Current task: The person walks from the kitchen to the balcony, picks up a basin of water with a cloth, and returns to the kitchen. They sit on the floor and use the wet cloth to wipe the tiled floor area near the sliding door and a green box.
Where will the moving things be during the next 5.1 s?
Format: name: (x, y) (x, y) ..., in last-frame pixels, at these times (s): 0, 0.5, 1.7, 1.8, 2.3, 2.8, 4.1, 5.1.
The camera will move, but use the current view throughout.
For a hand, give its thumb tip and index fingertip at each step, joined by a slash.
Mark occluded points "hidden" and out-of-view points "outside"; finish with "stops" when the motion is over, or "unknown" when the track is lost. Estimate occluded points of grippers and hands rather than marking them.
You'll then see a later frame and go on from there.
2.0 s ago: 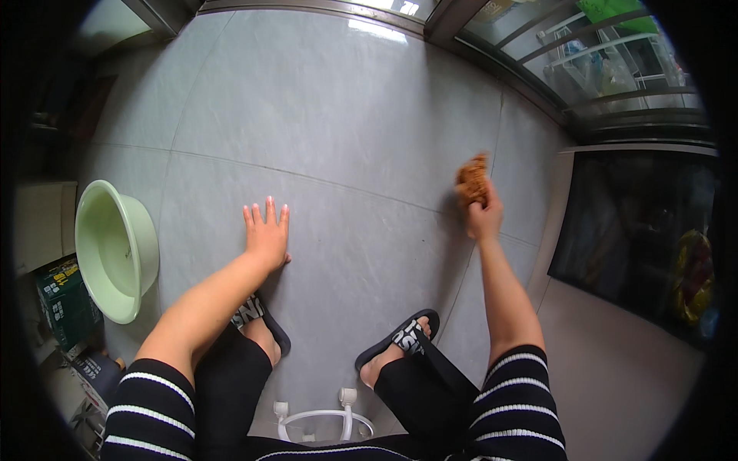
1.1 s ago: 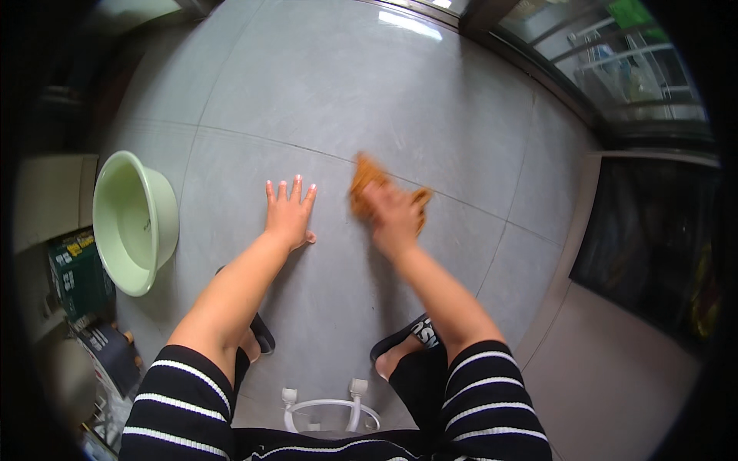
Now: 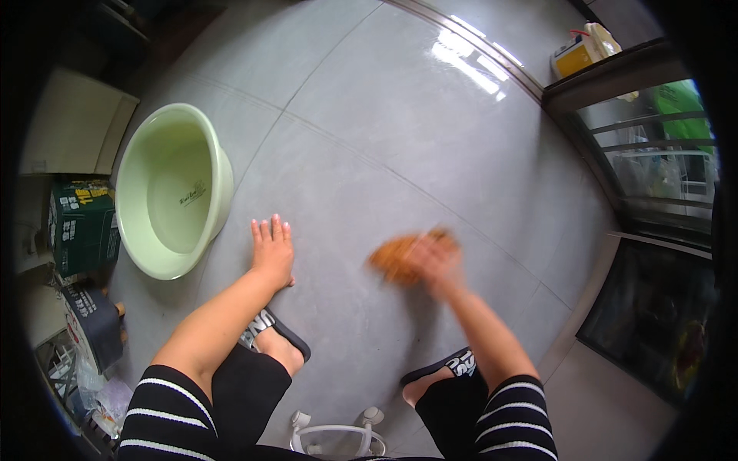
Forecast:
orange cleaning cloth: (412, 257) (347, 264) (321, 139) (307, 167) (313, 237) (510, 281) (474, 323) (501, 384)
left hand: (290, 281)/(284, 224) (293, 279)/(286, 221) (269, 287)/(265, 238) (267, 288)/(263, 238) (267, 286)/(261, 235) (265, 289)/(257, 233) (364, 317)/(359, 251) (390, 321)/(389, 252)
right hand: (425, 263)/(412, 252) (359, 289)/(339, 261) (301, 152)/(308, 127) (297, 188)/(297, 161) (313, 262)/(297, 239) (493, 270)/(513, 269) (458, 320)/(473, 320) (497, 381)/(505, 387)

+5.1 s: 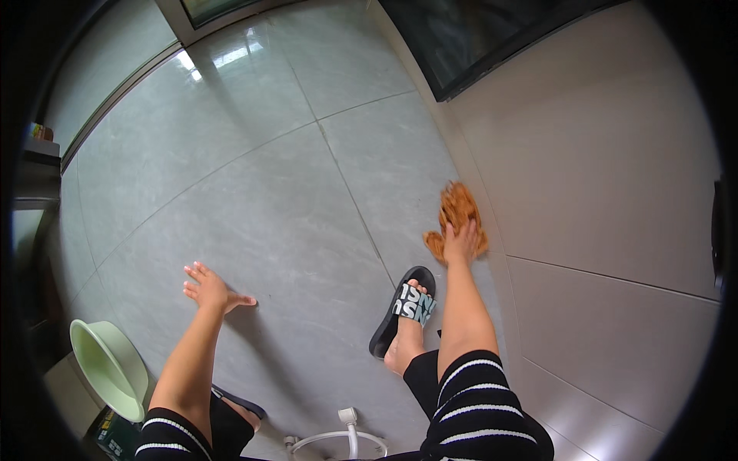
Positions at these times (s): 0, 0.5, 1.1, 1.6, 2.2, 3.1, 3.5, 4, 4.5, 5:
orange cleaning cloth: (459, 221) (428, 218) (341, 241) (328, 322) (423, 229) (362, 273) (301, 256) (326, 268) (241, 267) (285, 290)
left hand: (251, 303)/(193, 266) (254, 301)/(195, 262) (246, 303)/(196, 259) (297, 371)/(282, 333) (284, 364)/(265, 348) (293, 363)/(275, 340) (275, 366)/(252, 349) (243, 349)/(218, 335) (219, 353)/(208, 337) (236, 339)/(220, 319)
right hand: (448, 225)/(469, 219) (414, 214)/(434, 207) (340, 256)/(338, 230) (330, 333)/(324, 319) (439, 235)/(423, 205) (386, 276)/(372, 255) (302, 275)/(289, 264) (356, 270)/(332, 256) (252, 291)/(224, 289) (312, 280)/(289, 284)

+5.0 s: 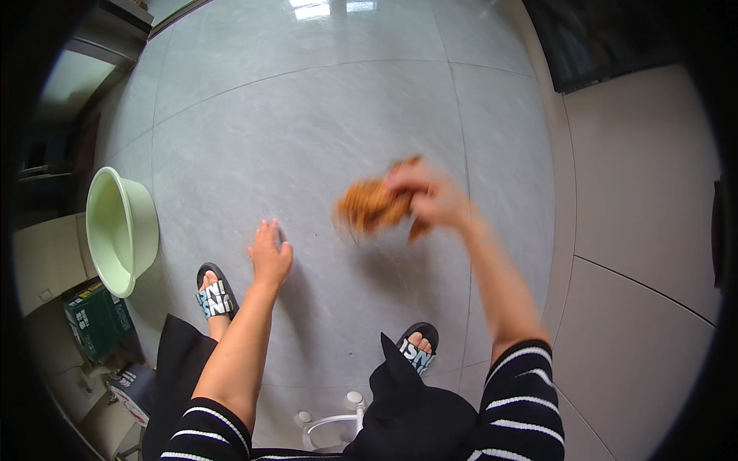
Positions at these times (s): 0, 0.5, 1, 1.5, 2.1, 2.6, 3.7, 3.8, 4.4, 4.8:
orange cleaning cloth: (378, 203) (378, 282) (452, 130) (483, 307) (532, 146) (515, 365) (486, 402) (481, 409) (544, 304) (532, 332)
left hand: (285, 246)/(275, 221) (294, 254)/(285, 222) (306, 252)/(289, 216) (391, 269)/(385, 224) (390, 271)/(379, 222) unknown
right hand: (411, 204)/(386, 197) (384, 307)/(363, 301) (454, 155)/(457, 139) (479, 320)/(489, 317) (511, 163)/(525, 145) (499, 367)/(512, 365) (493, 388)/(499, 392) (492, 396)/(496, 399) (534, 310)/(539, 300) (539, 318)/(538, 325)

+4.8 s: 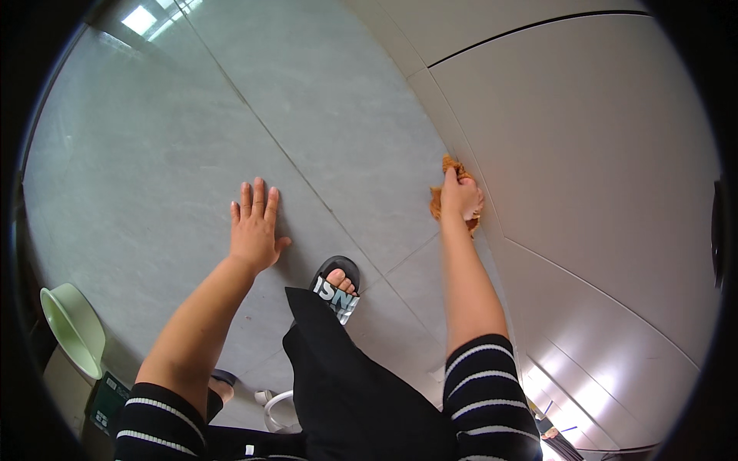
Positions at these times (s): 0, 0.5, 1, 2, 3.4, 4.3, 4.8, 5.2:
orange cleaning cloth: (454, 194) (429, 154) (432, 170) (427, 168) (469, 265) (472, 252) (453, 288) (398, 310)
left hand: (283, 240)/(272, 188) (281, 241)/(271, 188) (326, 227)/(345, 177) (319, 232)/(342, 176) (326, 226)/(348, 174) (320, 230)/(343, 175) (262, 258)/(264, 220) (179, 329)/(171, 300)
right hand: (450, 173)/(459, 182) (438, 134)/(435, 140) (444, 151)/(439, 153) (443, 151)/(438, 152) (489, 241)/(487, 247) (463, 253)/(471, 244) (442, 281)/(458, 272) (382, 323)/(383, 306)

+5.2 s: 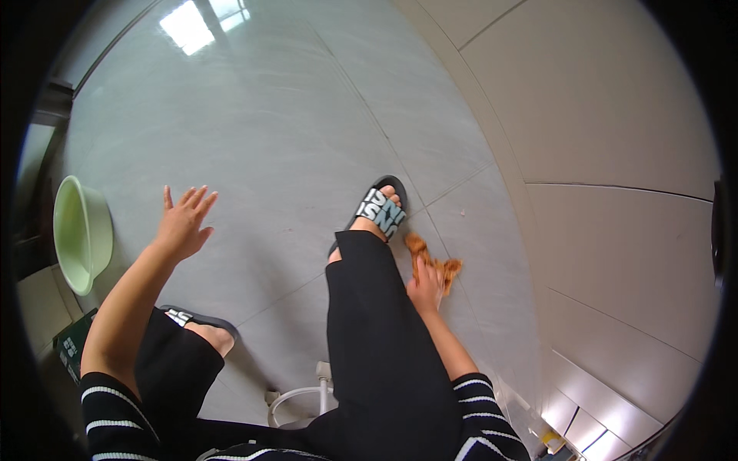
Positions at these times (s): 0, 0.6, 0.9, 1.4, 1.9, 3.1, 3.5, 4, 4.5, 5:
orange cleaning cloth: (432, 264) (462, 215) (480, 252) (474, 216) (312, 219) (331, 118) (282, 216) (243, 131) (363, 152) (258, 113)
left hand: (207, 232)/(214, 194) (130, 281)/(129, 250) (156, 291)/(157, 265) (224, 268)/(226, 245) (228, 278)/(198, 242) (237, 277)/(209, 244) (239, 274)/(212, 244) (236, 271)/(216, 244) (228, 268)/(213, 246) (228, 269)/(210, 244)
right hand: (415, 280)/(418, 259) (476, 216)/(481, 205) (490, 255)/(498, 249) (460, 219)/(473, 205) (329, 229)/(314, 218) (307, 135)/(325, 115) (298, 212)/(278, 204) (244, 150)/(231, 136) (372, 159)/(362, 141) (257, 135)/(246, 120)

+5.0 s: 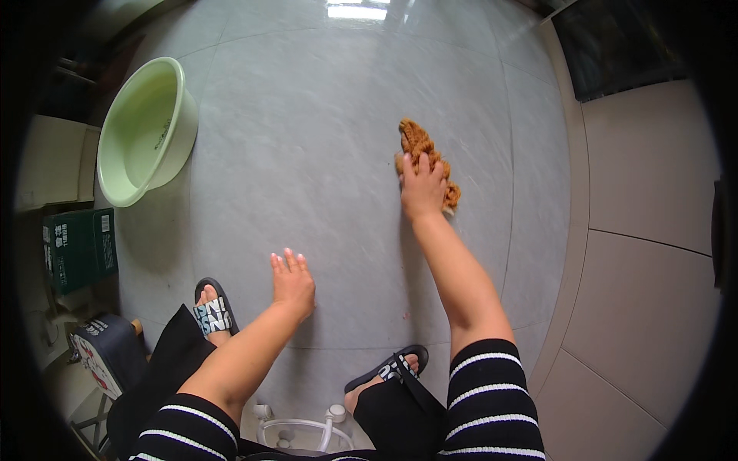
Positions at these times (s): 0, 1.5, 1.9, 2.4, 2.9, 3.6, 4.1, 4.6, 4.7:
orange cleaning cloth: (426, 164) (412, 174) (400, 172) (489, 193) (413, 273) (456, 259) (436, 146) (324, 285) (315, 252)
left hand: (305, 293)/(298, 256) (310, 294)/(302, 259) (308, 292)/(301, 258) (310, 300)/(300, 261) (309, 302)/(296, 261) (308, 304)/(293, 258) (307, 290)/(306, 260) (221, 265)/(224, 252) (160, 218)/(180, 231)
right hand: (412, 184)/(410, 160) (405, 181)/(397, 161) (391, 178)/(391, 158) (487, 173)/(497, 164) (424, 273)/(413, 262) (468, 263)/(472, 243) (435, 166)/(435, 147) (325, 287)/(305, 274) (323, 247)/(304, 231)

